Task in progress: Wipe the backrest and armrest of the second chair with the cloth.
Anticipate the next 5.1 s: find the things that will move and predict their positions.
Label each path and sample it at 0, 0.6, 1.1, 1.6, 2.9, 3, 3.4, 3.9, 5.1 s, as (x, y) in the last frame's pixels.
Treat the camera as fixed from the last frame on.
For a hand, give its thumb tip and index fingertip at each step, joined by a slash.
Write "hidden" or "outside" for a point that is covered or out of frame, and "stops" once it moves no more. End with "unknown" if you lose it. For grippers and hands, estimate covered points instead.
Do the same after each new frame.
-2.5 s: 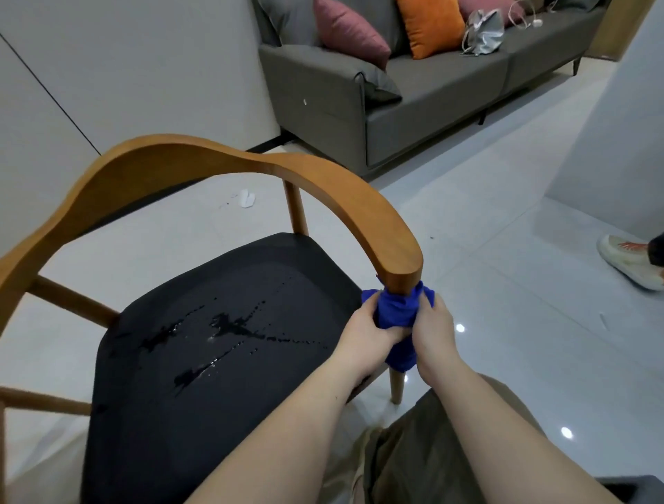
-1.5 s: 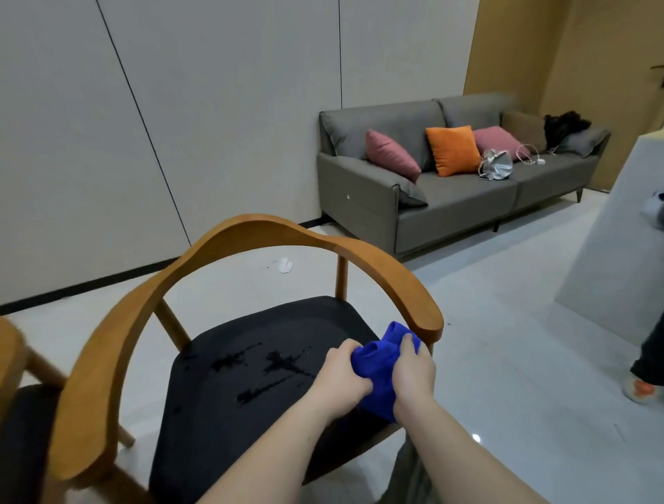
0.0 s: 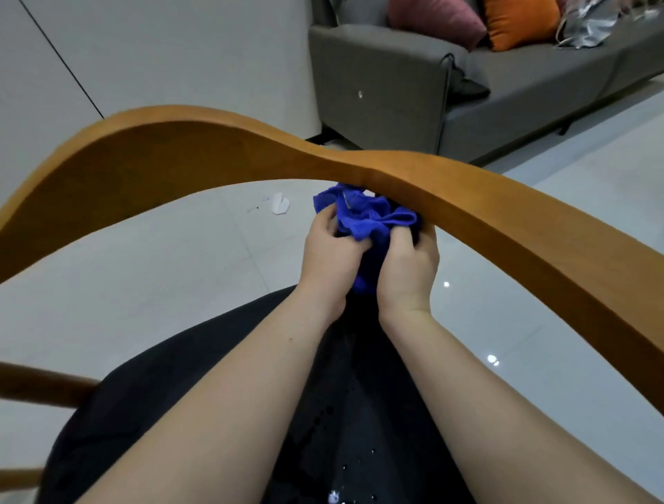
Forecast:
blue cloth: (366, 223) (381, 231) (385, 230) (382, 231) (139, 375) (64, 402) outside (77, 385) (128, 427)
left hand: (372, 239)/(360, 205) (381, 245)/(394, 221) (398, 252)/(381, 223) (404, 247)/(386, 229) (128, 437)/(121, 429) (25, 467)/(17, 441) outside (38, 446)/(63, 392) (38, 418)/(113, 403)
right hand: (393, 221)/(391, 202) (400, 223)/(389, 207) (411, 221)/(398, 219) (394, 206)/(374, 223) (177, 289)/(158, 303) (85, 308)/(96, 338) outside (147, 345)/(95, 361) (145, 358)/(141, 335)

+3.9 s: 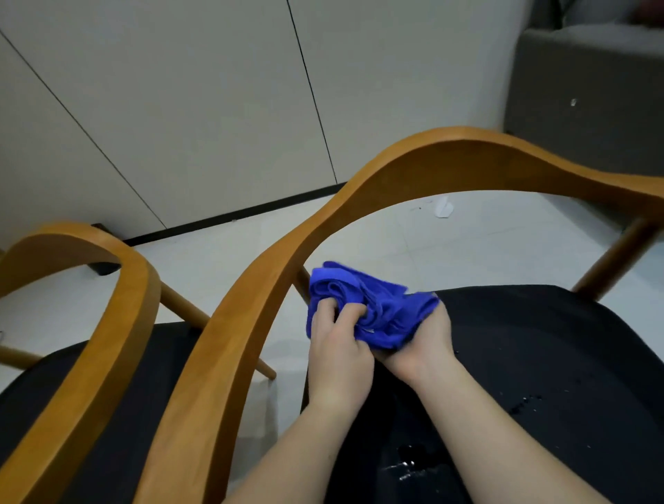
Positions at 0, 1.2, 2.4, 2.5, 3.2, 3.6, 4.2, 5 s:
blue cloth: (369, 306) (452, 336) (409, 300) (402, 309) (427, 305) (416, 278) (326, 295) (310, 282)
left hand: (353, 332)/(368, 306) (417, 311)/(426, 321) (375, 187)/(375, 199) (386, 203)/(389, 219) (379, 301)/(377, 261) (379, 272)/(375, 261) (281, 305)/(281, 306) (296, 282)/(303, 286)
right hand: (408, 294)/(372, 294) (482, 297)/(464, 283) (466, 260)/(416, 299) (470, 270)/(403, 305) (442, 279)/(438, 251) (462, 243)/(461, 241) (349, 275)/(333, 268) (310, 295)/(298, 277)

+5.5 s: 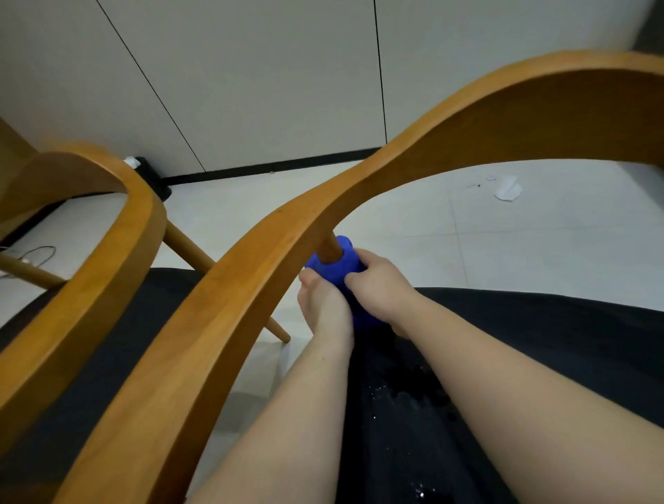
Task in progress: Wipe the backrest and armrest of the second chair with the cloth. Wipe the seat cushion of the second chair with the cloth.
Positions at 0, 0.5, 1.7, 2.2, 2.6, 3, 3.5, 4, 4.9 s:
blue cloth: (337, 266) (336, 264) (379, 482) outside outside outside outside outside outside
left hand: (309, 272)/(340, 270) (305, 270)/(324, 267) outside outside outside outside outside outside outside
right hand: (350, 282)/(329, 263) (345, 272)/(326, 240) (434, 476)/(378, 420) outside outside outside outside outside outside

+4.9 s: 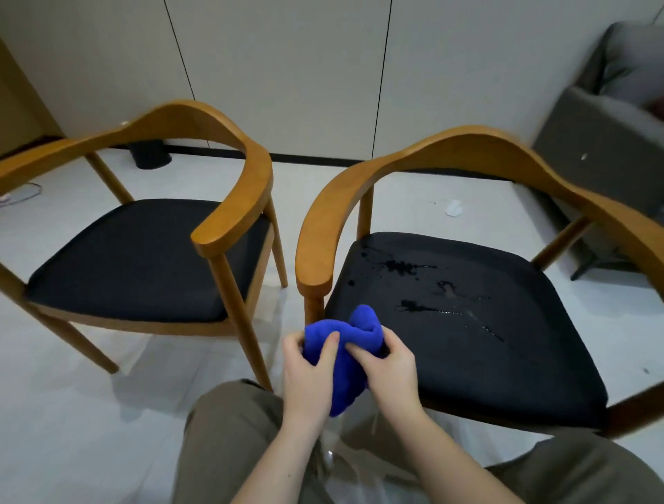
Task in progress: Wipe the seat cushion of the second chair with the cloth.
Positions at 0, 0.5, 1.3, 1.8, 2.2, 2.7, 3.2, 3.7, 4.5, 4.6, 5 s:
blue cloth: (345, 351) (422, 338) (424, 233) (417, 191) (399, 230) (382, 247) (370, 262) (368, 291) (369, 320) (369, 322) (372, 341)
left hand: (334, 333)/(318, 332) (432, 307)/(436, 299) (410, 220)/(417, 204) (408, 174)/(411, 169) (367, 249)/(372, 241) (354, 278)/(358, 265) (349, 300)/(349, 288) (347, 330)/(347, 315) (344, 365)/(349, 350) (345, 368)/(348, 354) (344, 390)/(349, 373)
right hand: (349, 345)/(357, 325) (429, 336)/(444, 322) (435, 228)/(443, 226) (433, 197)/(423, 188) (396, 249)/(381, 230) (389, 273)/(368, 252) (381, 294)/(360, 274) (379, 331)/(358, 305) (388, 365)/(360, 335) (390, 369)/(362, 336) (387, 393)/(362, 354)

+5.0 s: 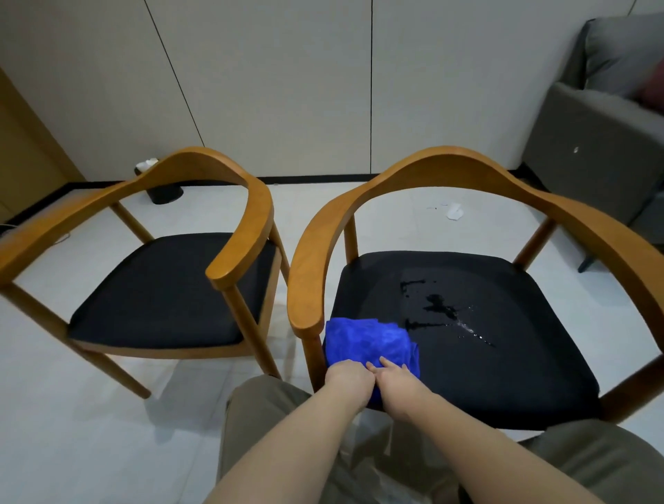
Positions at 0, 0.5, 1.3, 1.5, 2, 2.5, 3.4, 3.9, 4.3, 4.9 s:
blue cloth: (371, 351) (388, 347) (416, 217) (416, 248) (416, 263) (419, 287) (427, 351) (434, 359) (467, 241) (469, 263)
left hand: (349, 398)/(353, 382) (375, 345)/(384, 346) (398, 220)/(406, 212) (393, 260)/(399, 257) (398, 285)/(401, 281) (401, 316)/(402, 311) (403, 392)/(403, 385) (415, 350)/(425, 360) (443, 226)/(462, 231) (444, 282)/(461, 276)
right hand: (389, 398)/(365, 364) (424, 344)/(399, 347) (434, 226)/(415, 219) (431, 264)/(413, 256) (435, 287)/(413, 271) (441, 318)/(416, 298) (458, 403)/(425, 366) (471, 366)/(444, 363) (485, 234)/(471, 236) (486, 285)/(468, 272)

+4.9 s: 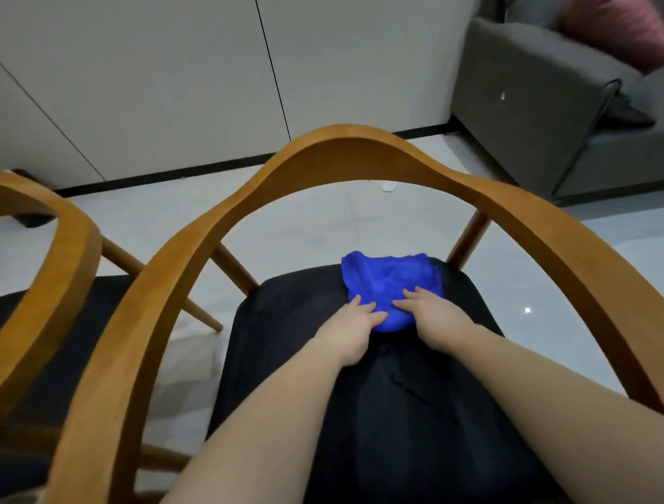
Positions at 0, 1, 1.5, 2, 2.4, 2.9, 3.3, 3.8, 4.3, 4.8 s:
blue cloth: (390, 286) (409, 407) (419, 461) outside (441, 430) (401, 198) (424, 279) (441, 323) (461, 393) (472, 443)
left hand: (360, 323)/(383, 306) (379, 480)/(407, 453) outside outside (400, 418)/(422, 407) (377, 205)/(383, 178) (409, 316)/(415, 297) (418, 372)/(430, 350) (432, 456)/(444, 424) outside/(449, 494)
right hand: (414, 314)/(393, 294) (448, 464)/(408, 420) outside/(422, 474) outside (490, 388)/(447, 376) (441, 213)/(413, 199) (451, 305)/(447, 285) (475, 369)/(462, 329) (503, 470)/(481, 403) outside/(494, 461)

